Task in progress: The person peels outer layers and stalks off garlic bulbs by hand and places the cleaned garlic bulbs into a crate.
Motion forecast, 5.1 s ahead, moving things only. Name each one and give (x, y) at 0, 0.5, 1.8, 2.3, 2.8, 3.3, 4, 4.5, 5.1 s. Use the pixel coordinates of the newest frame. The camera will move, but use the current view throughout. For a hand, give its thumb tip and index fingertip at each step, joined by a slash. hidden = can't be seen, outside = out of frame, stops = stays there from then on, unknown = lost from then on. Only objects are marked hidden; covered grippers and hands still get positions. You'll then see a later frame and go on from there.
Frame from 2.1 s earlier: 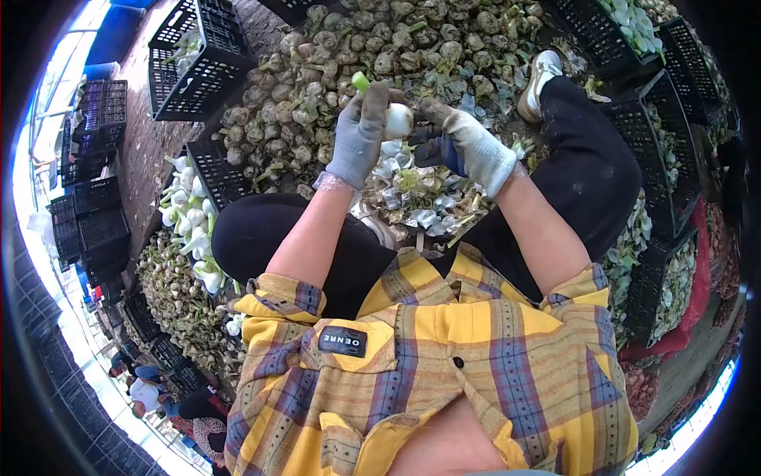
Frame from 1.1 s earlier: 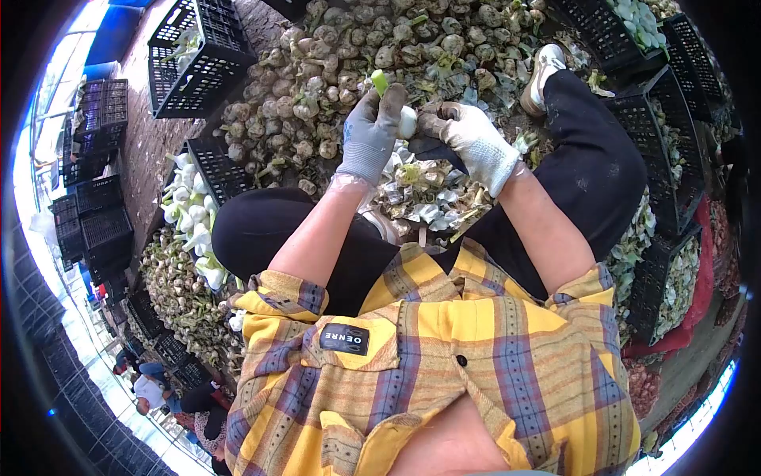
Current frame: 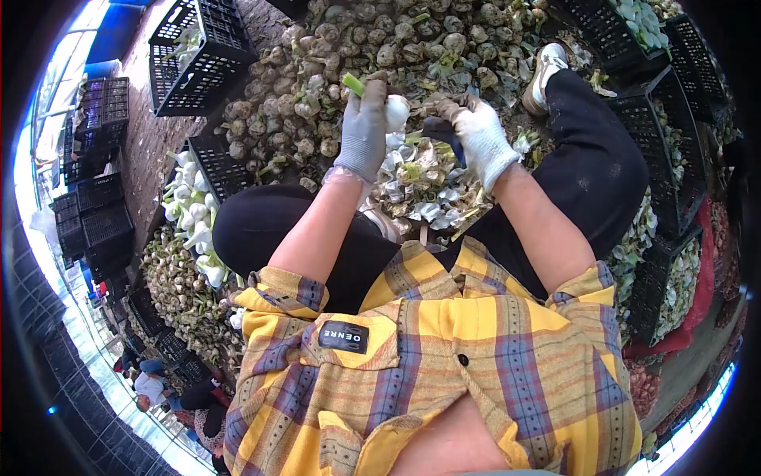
left hand: (378, 81)/(387, 79) (385, 83)/(404, 84) (383, 81)/(390, 85) (393, 86)/(402, 88) (387, 82)/(396, 83) (372, 76)/(388, 84) (375, 78)/(396, 86) (362, 75)/(379, 85) (361, 81)/(380, 88)
right hand: (442, 99)/(435, 95) (424, 106)/(412, 113) (417, 114)/(416, 111) (425, 109)/(414, 112) (419, 107)/(416, 110) (423, 105)/(405, 112) (422, 102)/(401, 109) (429, 104)/(417, 110) (409, 114)/(408, 114)

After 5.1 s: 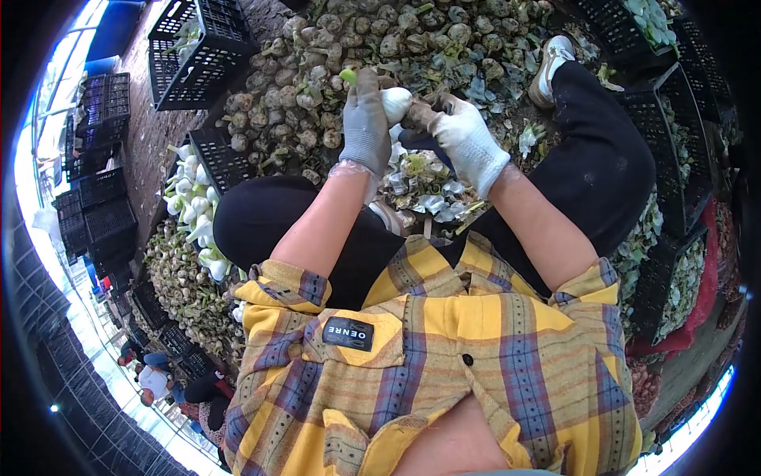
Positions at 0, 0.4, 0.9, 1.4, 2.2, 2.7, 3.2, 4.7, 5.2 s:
garlic bulb with short green stalk: (394, 104) (384, 101) (393, 100) (398, 101) (399, 102) (221, 109) (209, 265) hidden hidden
garlic bulb with short pale stalk: hidden hidden hidden hidden hidden hidden hidden (300, 83) (400, 85)
left hand: (363, 71)/(382, 79) (347, 69)/(377, 71) (372, 71)/(389, 73) (374, 68)/(398, 76) (377, 70)/(405, 78) (191, 101)/(211, 87) (196, 260)/(200, 261) (289, 62)/(287, 58) (420, 63)/(409, 58)
right hand: (413, 105)/(411, 105) (414, 107)/(416, 111) (426, 90)/(421, 98) (422, 94)/(416, 95) (421, 94)/(418, 97) (415, 110)/(403, 114) (410, 130)/(406, 140) (380, 110)/(391, 94) (414, 90)/(415, 92)

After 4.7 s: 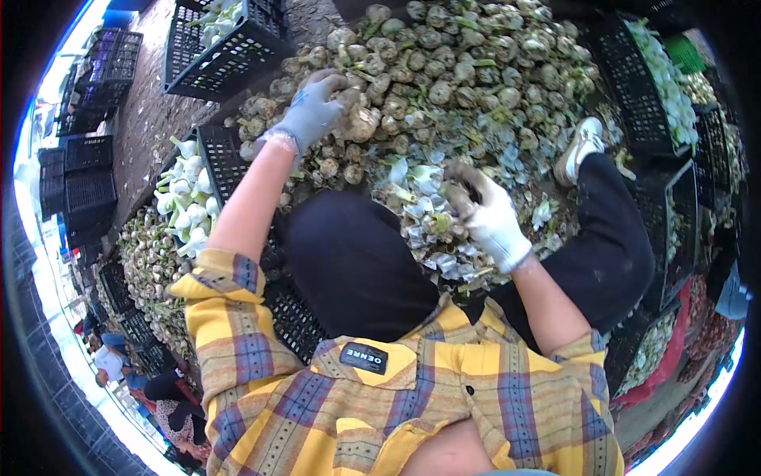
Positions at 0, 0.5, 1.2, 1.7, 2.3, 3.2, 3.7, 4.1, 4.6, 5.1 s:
garlic bulb with short pale stalk: (358, 123) (487, 180) (473, 180) (469, 171) (472, 181) (460, 175) (446, 153) (477, 194) (479, 192) (483, 186)
left hand: (354, 95)/(347, 86) (526, 178)/(502, 153) (467, 154)/(476, 146) (485, 162)/(467, 142) (482, 157)/(480, 160) (477, 153)/(477, 156) (426, 122)/(447, 129) (487, 157)/(488, 159) (482, 166)/(480, 156) (485, 167)/(482, 157)
right hand: (451, 191)/(459, 171) (497, 188)/(489, 183) (492, 173)/(481, 171) (499, 177)/(491, 170) (507, 176)/(500, 163) (496, 183)/(489, 173) (510, 184)/(494, 197) (501, 180)/(483, 183) (503, 190)/(491, 185) (506, 187)/(507, 187)

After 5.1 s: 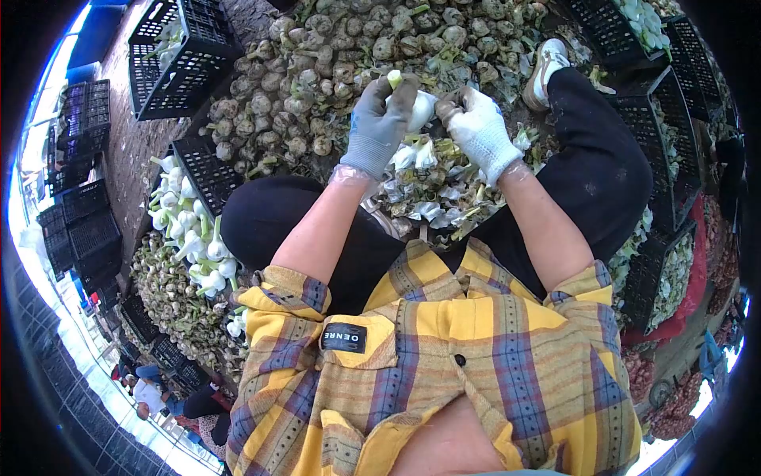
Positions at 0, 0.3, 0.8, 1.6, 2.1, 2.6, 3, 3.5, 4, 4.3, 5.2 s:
garlic bulb with short pale stalk: (417, 109) (405, 104) (405, 97) (393, 106) (382, 103) (378, 98) (175, 146) (169, 273) hidden hidden hidden
left hand: (408, 88)/(409, 82) (383, 71)/(400, 73) (387, 75)/(406, 77) (381, 78)/(397, 76) (373, 81)/(384, 80) (353, 74)/(375, 74) (174, 143)/(165, 133) (160, 265)/(160, 273) (158, 252)/(156, 261) (158, 182)/(146, 180) (245, 102)/(229, 97)
right hand: (442, 104)/(448, 106) (430, 94)/(422, 101) (448, 85)/(428, 85) (442, 86)/(427, 87) (432, 98)/(435, 93) (396, 181)/(390, 168) (400, 151)/(400, 144) (433, 162)/(438, 153) (432, 162)/(440, 155) (404, 155)/(411, 154) (384, 146)/(385, 142)

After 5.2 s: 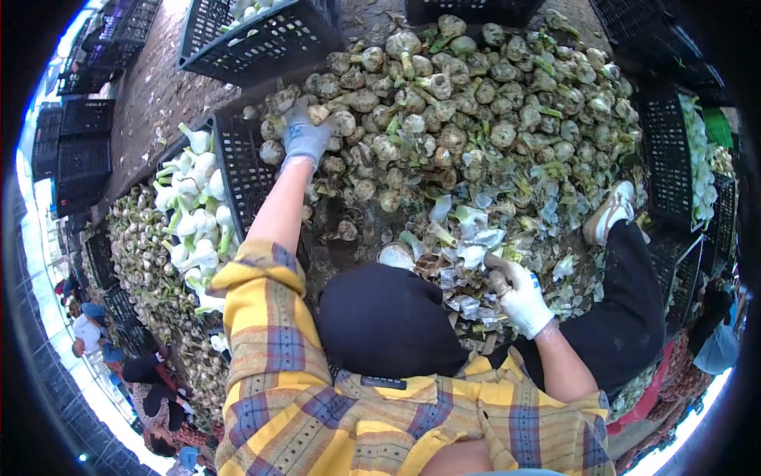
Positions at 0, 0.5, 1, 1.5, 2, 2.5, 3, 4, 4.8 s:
garlic bulb with long green stalk: (319, 115) (562, 236) (573, 287) (562, 275) (557, 273) (548, 260) (549, 273) (515, 227) (541, 287)
left hand: (333, 117)/(312, 99) (598, 226)/(568, 173) (597, 298)/(589, 261) (578, 273)/(567, 245) (565, 291)/(575, 254) (566, 272)/(547, 238) (562, 263)/(557, 249) (510, 202)/(525, 210) (573, 287)/(560, 260)
right hand: (495, 273)/(490, 262) (583, 282)/(564, 248) (587, 285)/(574, 269) (575, 283)/(564, 269) (575, 272)/(566, 258) (579, 268)/(570, 258) (585, 268)/(572, 264) (599, 259)/(592, 244) (559, 286)/(540, 277)

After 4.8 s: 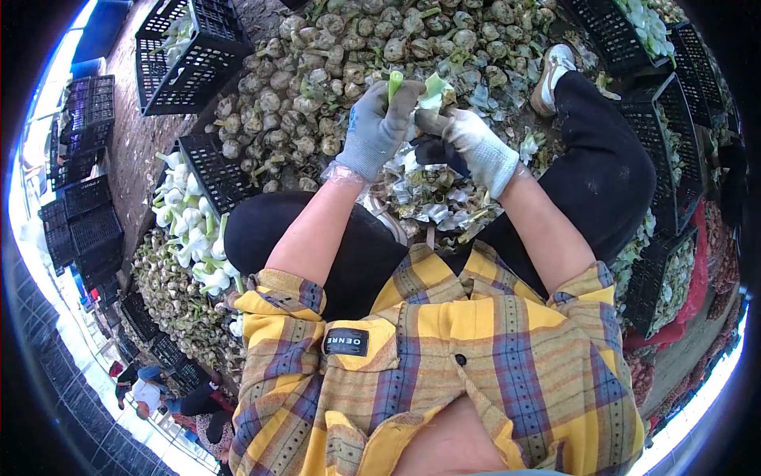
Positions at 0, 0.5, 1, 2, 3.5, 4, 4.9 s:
garlic bulb with long green stalk: (405, 119) (409, 112) (413, 109) (400, 112) (387, 105) (176, 165) hidden
left hand: (412, 91)/(420, 91) (407, 90)/(401, 86) (402, 77)/(413, 79) (391, 86)/(414, 78) (366, 79)/(382, 76) (163, 159)/(164, 149) (223, 150)/(208, 138)
right hand: (423, 109)/(416, 117) (437, 107)/(434, 110) (442, 105)/(433, 100) (450, 95)/(429, 93) (408, 180)/(408, 164) (416, 136)/(414, 144) (396, 165)/(402, 159)

